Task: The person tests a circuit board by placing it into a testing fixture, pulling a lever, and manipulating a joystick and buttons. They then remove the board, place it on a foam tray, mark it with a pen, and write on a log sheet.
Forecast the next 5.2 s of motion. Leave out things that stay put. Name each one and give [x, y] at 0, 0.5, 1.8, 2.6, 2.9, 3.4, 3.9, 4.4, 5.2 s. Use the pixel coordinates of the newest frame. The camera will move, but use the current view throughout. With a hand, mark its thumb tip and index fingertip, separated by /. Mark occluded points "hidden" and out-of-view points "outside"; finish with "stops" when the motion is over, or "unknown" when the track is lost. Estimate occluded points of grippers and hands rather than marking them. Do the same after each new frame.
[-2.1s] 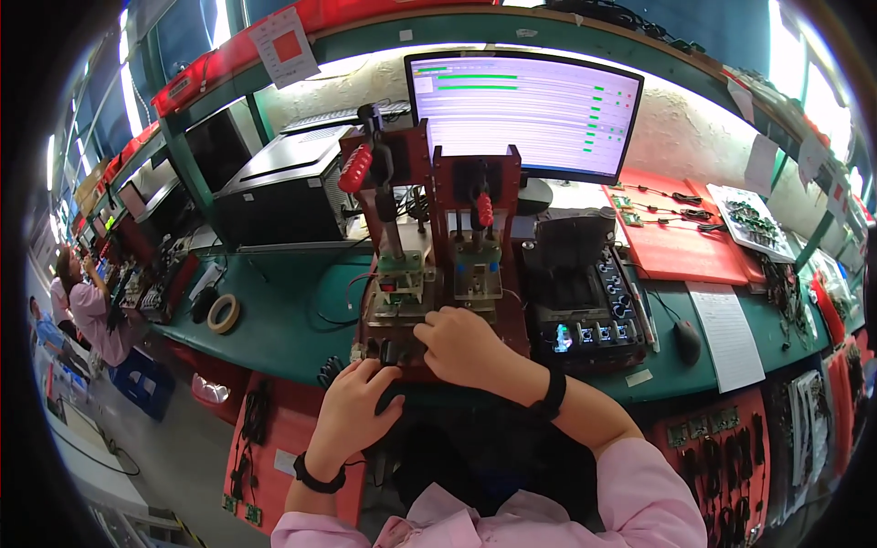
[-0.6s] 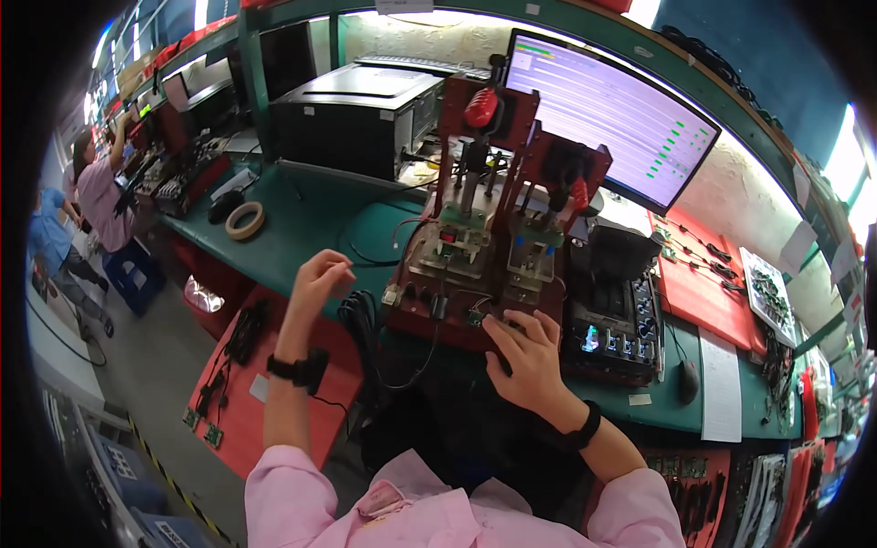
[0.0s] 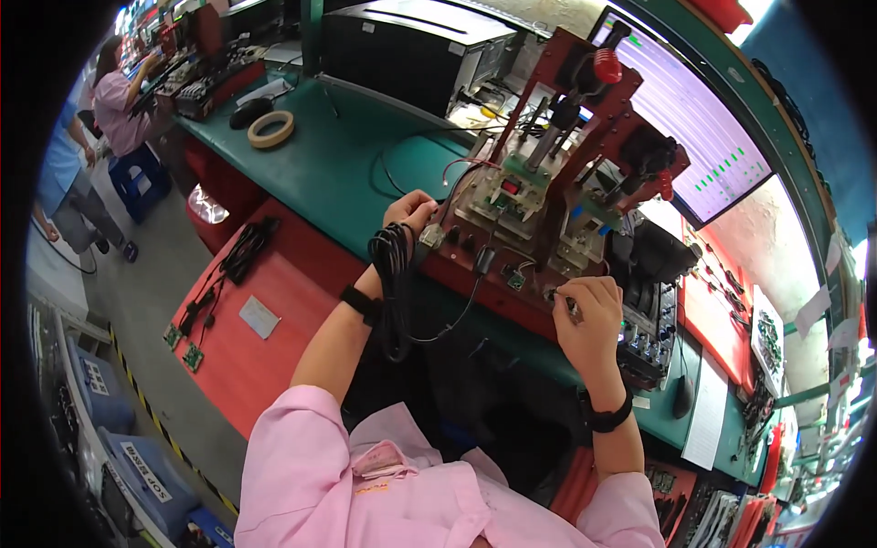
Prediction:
green circuit board with coiled black USB cable: [393, 274] [393, 277] [371, 279] [340, 262] [353, 264] [352, 266] [350, 267] [347, 267] [363, 272]
left hand: [432, 203]/[433, 209] [432, 203]/[431, 211] [421, 206]/[420, 215] [382, 191]/[385, 202] [398, 195]/[402, 206] [398, 196]/[401, 205] [392, 204]/[402, 206] [383, 216]/[397, 202] [405, 204]/[405, 213]
right hand: [564, 298]/[565, 294] [568, 295]/[571, 293] [576, 302]/[576, 295] [596, 315]/[603, 313] [601, 321]/[602, 311] [598, 320]/[601, 313] [633, 336]/[635, 334] [644, 347]/[648, 341] [659, 341]/[659, 339]

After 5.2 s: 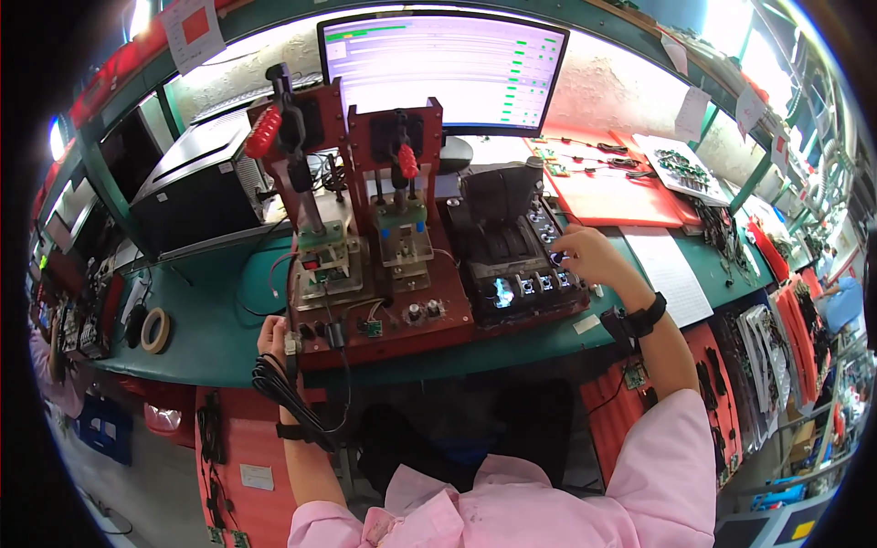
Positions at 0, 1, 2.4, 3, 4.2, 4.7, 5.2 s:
right hand: [561, 263]/[559, 261] [567, 247]/[562, 242] [547, 223]/[548, 221] [537, 210]/[533, 207] [468, 221]/[482, 182] [499, 260]/[507, 202] [447, 178]/[471, 191]

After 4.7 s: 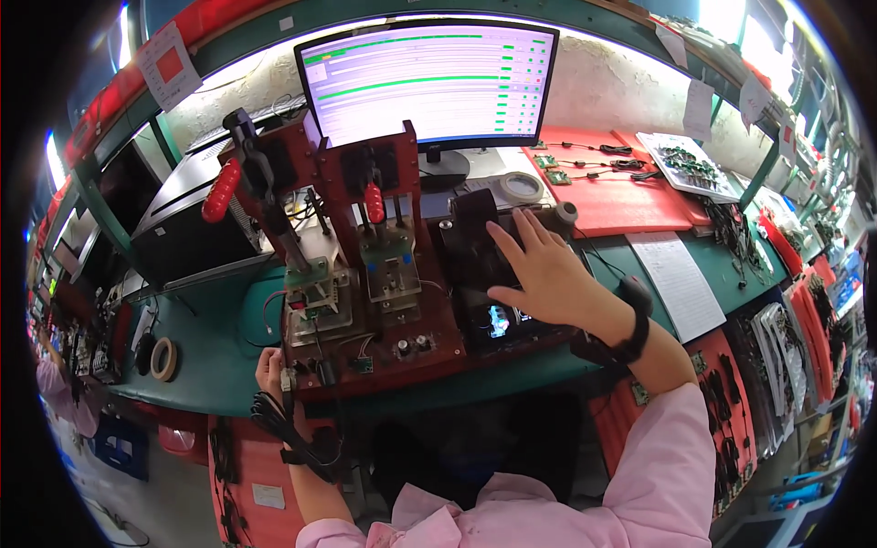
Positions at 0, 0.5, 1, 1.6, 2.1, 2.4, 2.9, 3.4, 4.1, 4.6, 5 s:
green circuit board with coiled black USB cable: [284, 429] [283, 423] [282, 427] [286, 422] [288, 424] [288, 422] [289, 423] [289, 420] [318, 406] [303, 416] [290, 422]
black throttle joystick: [493, 223] [495, 204] [500, 201] [501, 196] [499, 198] [500, 196] [500, 196] [505, 193] [495, 210] stops
left hand: [274, 353]/[282, 357] [275, 347]/[285, 355] [273, 350]/[281, 358] [278, 351]/[284, 352] [280, 350]/[286, 357] [280, 347]/[286, 353] [279, 349]/[286, 355] [283, 342]/[288, 349] [297, 344]/[298, 344] [288, 344]/[295, 350] [280, 347]/[286, 355]
right hand: [494, 285]/[499, 222] [440, 197]/[467, 208] [440, 196]/[468, 209] [437, 206]/[456, 203] [436, 192]/[455, 197] [437, 189]/[457, 197] [437, 192]/[457, 200] [445, 184]/[463, 193] [628, 289]/[634, 269] stops

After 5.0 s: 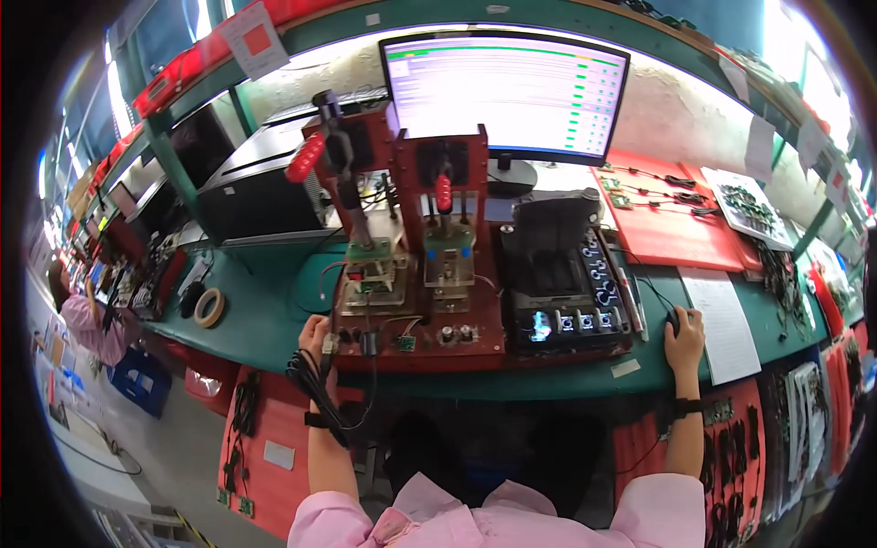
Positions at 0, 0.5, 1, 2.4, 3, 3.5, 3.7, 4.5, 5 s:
green circuit board with coiled black USB cable: [317, 390] [312, 392] [312, 392] [312, 392] [311, 391] [312, 391] [312, 391] [322, 393] [329, 412]
large red-handled clamp lever: [306, 158] [306, 158] [306, 158] [306, 158] [306, 158] [306, 158] [306, 158] [298, 161] [321, 40]
left hand: [324, 319]/[328, 327] [319, 322]/[328, 328] [319, 329]/[326, 328] [318, 321]/[326, 328] [319, 324]/[327, 327] [320, 321]/[326, 327] [319, 321]/[326, 325] [314, 389]/[323, 393] [326, 415]/[323, 408]

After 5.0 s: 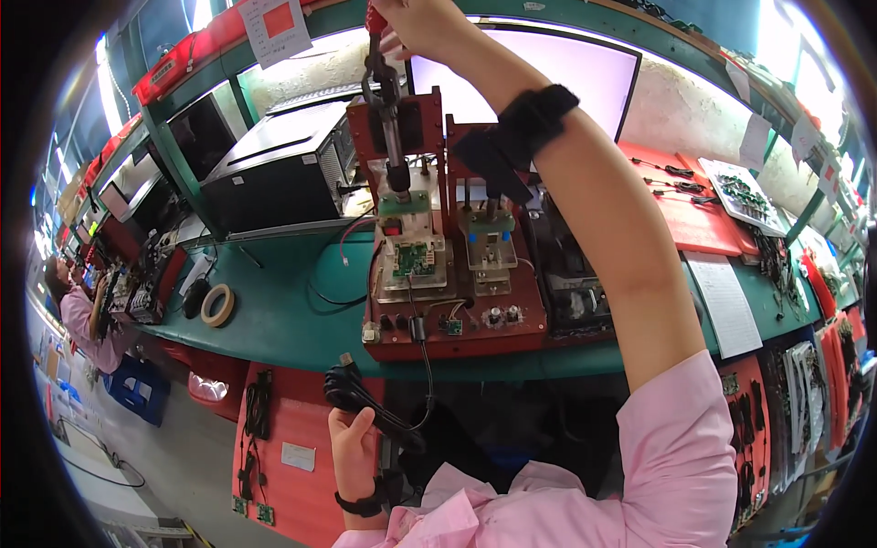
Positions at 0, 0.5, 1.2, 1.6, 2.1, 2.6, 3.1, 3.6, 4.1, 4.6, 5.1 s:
green circuit board with coiled black USB cable: [367, 406] [362, 431] [455, 438] [622, 361] [749, 427] [826, 410] [822, 430] [759, 468] [756, 467] [765, 453] [765, 453]
large red-handled clamp lever: [375, 19] [384, 44] stops
left hand: [366, 409]/[361, 402] [363, 441]/[350, 420] [403, 461]/[397, 436] [583, 360]/[582, 323] [777, 284]/[775, 284] [774, 418]/[777, 407] [749, 385]/[750, 381] [735, 365]/[737, 357] [737, 371]/[732, 368] [753, 413]/[759, 401] [638, 372]/[633, 375]
right hand: [372, 6]/outside [435, 286]/[428, 268] [446, 354]/[455, 339] [619, 411]/[643, 382] [681, 471]/[686, 457] [820, 434]/[826, 419] [826, 445]/[826, 437] [758, 484]/[758, 479] [754, 486]/[759, 482] [750, 487]/[755, 466] [679, 339]/[680, 331]

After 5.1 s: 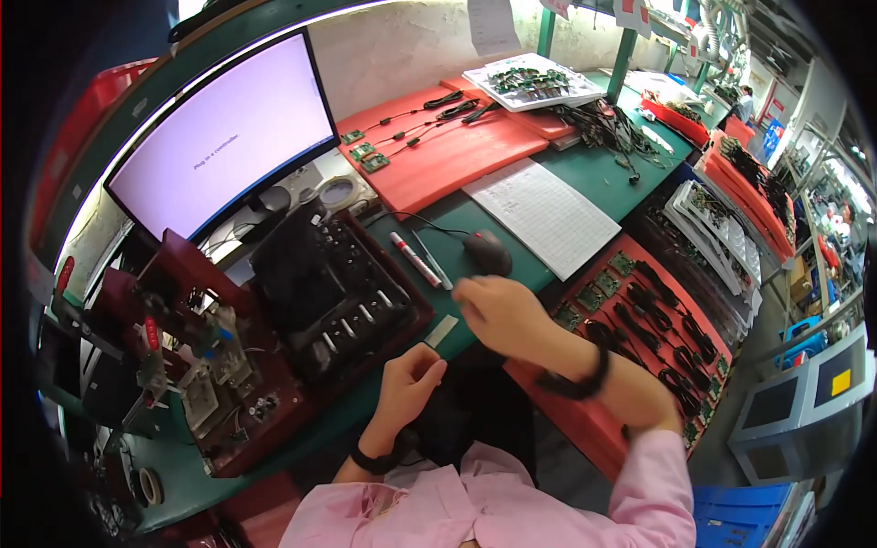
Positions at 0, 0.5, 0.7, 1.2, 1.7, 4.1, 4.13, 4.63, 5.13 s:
white marker pen: [415, 260] [414, 241] [437, 298] [403, 353] [413, 346] [611, 284] [613, 284] [630, 273] [641, 255]
red marker cap: [396, 240] [406, 234] [402, 272] [395, 384] [400, 380] [406, 370] [408, 369] [405, 372] [405, 376]
slim black and clear pen: [432, 260] [432, 260] [432, 260] [432, 244] [521, 214] [523, 222] stops
left hand: [447, 367]/[444, 371] [404, 378]/[402, 372] [403, 354]/[394, 343] [414, 372]/[409, 379] [421, 370]/[413, 376] [422, 368]/[408, 380] [423, 367]/[410, 379] [421, 371]/[405, 382] [419, 374]/[403, 387]
right hand: [469, 312]/[466, 303] [438, 266]/[432, 251] [450, 297]/[449, 285] [454, 272]/[451, 260] [546, 232]/[542, 223] [602, 283]/[610, 287] [602, 284]/[610, 288] [620, 270]/[626, 274] [630, 252]/[635, 259]

